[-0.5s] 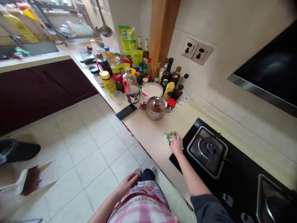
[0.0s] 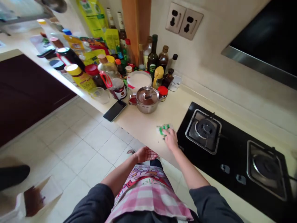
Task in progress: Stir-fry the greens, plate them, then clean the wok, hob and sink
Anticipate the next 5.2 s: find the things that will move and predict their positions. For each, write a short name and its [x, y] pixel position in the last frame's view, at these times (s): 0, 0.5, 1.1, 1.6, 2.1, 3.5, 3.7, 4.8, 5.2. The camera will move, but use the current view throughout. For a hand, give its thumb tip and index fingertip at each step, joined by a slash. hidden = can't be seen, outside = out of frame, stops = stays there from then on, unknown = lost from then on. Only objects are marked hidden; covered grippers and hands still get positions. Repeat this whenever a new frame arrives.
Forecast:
green-and-white striped cloth: [164, 129] [179, 159] [133, 134] [169, 149] [123, 116] [7, 78] [25, 60] [14, 36] [14, 36]
cleaver with black handle: hidden hidden hidden hidden hidden [37, 43] [37, 43] [32, 38] [31, 36]
left hand: [150, 149]/[155, 152] [148, 148]/[153, 151] [137, 142]/[141, 141] [131, 135]/[133, 137] [111, 135]/[115, 135] outside outside unknown
right hand: [168, 136]/[162, 130] [182, 164]/[185, 158] [137, 144]/[135, 136] [168, 155]/[172, 151] [132, 125]/[129, 120] [35, 74]/[47, 78] [48, 61]/[55, 63] unknown

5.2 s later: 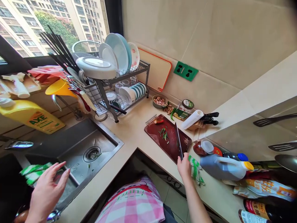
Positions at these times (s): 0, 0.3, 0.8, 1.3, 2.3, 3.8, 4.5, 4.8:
cleaver with black handle: [179, 143] [181, 142] [182, 137] [184, 142] outside outside outside outside
green-and-white striped cloth: [35, 173] [35, 173] [35, 173] [35, 173] [35, 173] [35, 173] outside [12, 165]
chrome faucet lever: [19, 145] [19, 145] [19, 145] [19, 145] [9, 149] [24, 144] stops
left hand: [75, 168]/[72, 163] [104, 160]/[102, 156] [160, 146]/[161, 145] [163, 142]/[165, 141] outside outside outside outside
right hand: [180, 156]/[181, 154] [182, 156]/[183, 155] [182, 154]/[184, 155] [185, 157]/[187, 158] [13, 157]/[9, 147] [88, 166]/[90, 163] outside [2, 165]/[0, 165]

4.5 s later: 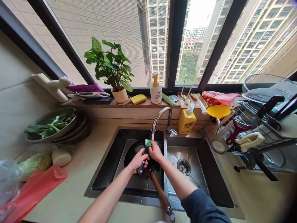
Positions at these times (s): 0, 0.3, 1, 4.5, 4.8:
green-and-white striped cloth: [148, 144] [162, 138] [158, 143] [167, 156] [167, 156]
left hand: [150, 154]/[149, 149] [142, 168]/[145, 160] [130, 163]/[134, 161] [184, 210]/[177, 199] outside/[194, 214]
right hand: [150, 146]/[149, 144] [163, 138]/[162, 136] [160, 142]/[158, 139] outside unknown

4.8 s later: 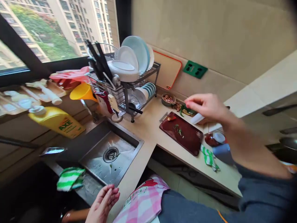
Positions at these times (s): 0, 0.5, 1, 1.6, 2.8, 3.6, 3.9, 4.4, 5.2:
small teal dish: hidden hidden hidden hidden hidden hidden [141, 102] [154, 126] [153, 128]
bunch of green pepper strips: [179, 131] [179, 131] [179, 131] [179, 131] [179, 131] [179, 131] [175, 127] [168, 127] [154, 127]
left hand: [112, 190]/[112, 187] [153, 163]/[148, 163] [178, 130]/[179, 129] [175, 126]/[178, 126] [151, 124]/[153, 123] [138, 102]/[136, 105] [138, 100]/[138, 102] [152, 129]/[152, 128] [156, 132]/[151, 128]
right hand: [187, 104]/[185, 106] [217, 170]/[215, 171] [208, 157]/[205, 157] [197, 140]/[195, 139] [184, 124]/[182, 125] [180, 135]/[183, 130] [173, 128]/[176, 124] [178, 127]/[176, 127] [156, 127]/[152, 125]

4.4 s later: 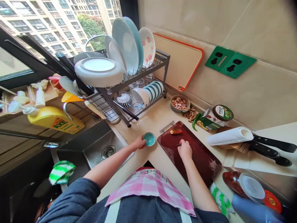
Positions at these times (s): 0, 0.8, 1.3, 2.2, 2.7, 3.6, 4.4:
small teal dish: [149, 139] [147, 141] [148, 140] [151, 141] [150, 140] [150, 139] [151, 125]
bunch of green pepper strips: [166, 144] [147, 140] [147, 140] [150, 139] [149, 139] [149, 138] [150, 124]
left hand: [144, 141]/[147, 139] [148, 148]/[146, 139] [148, 146]/[146, 139] [145, 139]/[144, 135] [146, 142]/[146, 138] [147, 142]/[146, 136] [150, 127]/[149, 122]
right hand: [181, 146]/[179, 144] [150, 140]/[146, 136] [148, 143]/[145, 139] [184, 146]/[184, 144] [171, 141]/[170, 140] [167, 143]/[167, 144] [179, 134]/[175, 128]

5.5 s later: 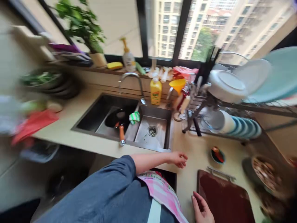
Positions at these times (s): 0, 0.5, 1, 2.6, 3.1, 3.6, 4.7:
black wok with wooden handle: [117, 118] [117, 118] [112, 114] [114, 111] [111, 109] [109, 111] [119, 117]
metal ladle: hidden [121, 115] [121, 115] hidden [118, 118] [123, 126] [124, 117]
left hand: [188, 161]/[188, 159] [121, 141]/[122, 145] [90, 134]/[88, 135] [66, 117]/[68, 117] [63, 117]/[66, 117] [64, 117]/[70, 117] [84, 126]/[82, 128]
right hand: [192, 197]/[192, 194] [136, 144]/[138, 143] [139, 105]/[143, 101] unknown

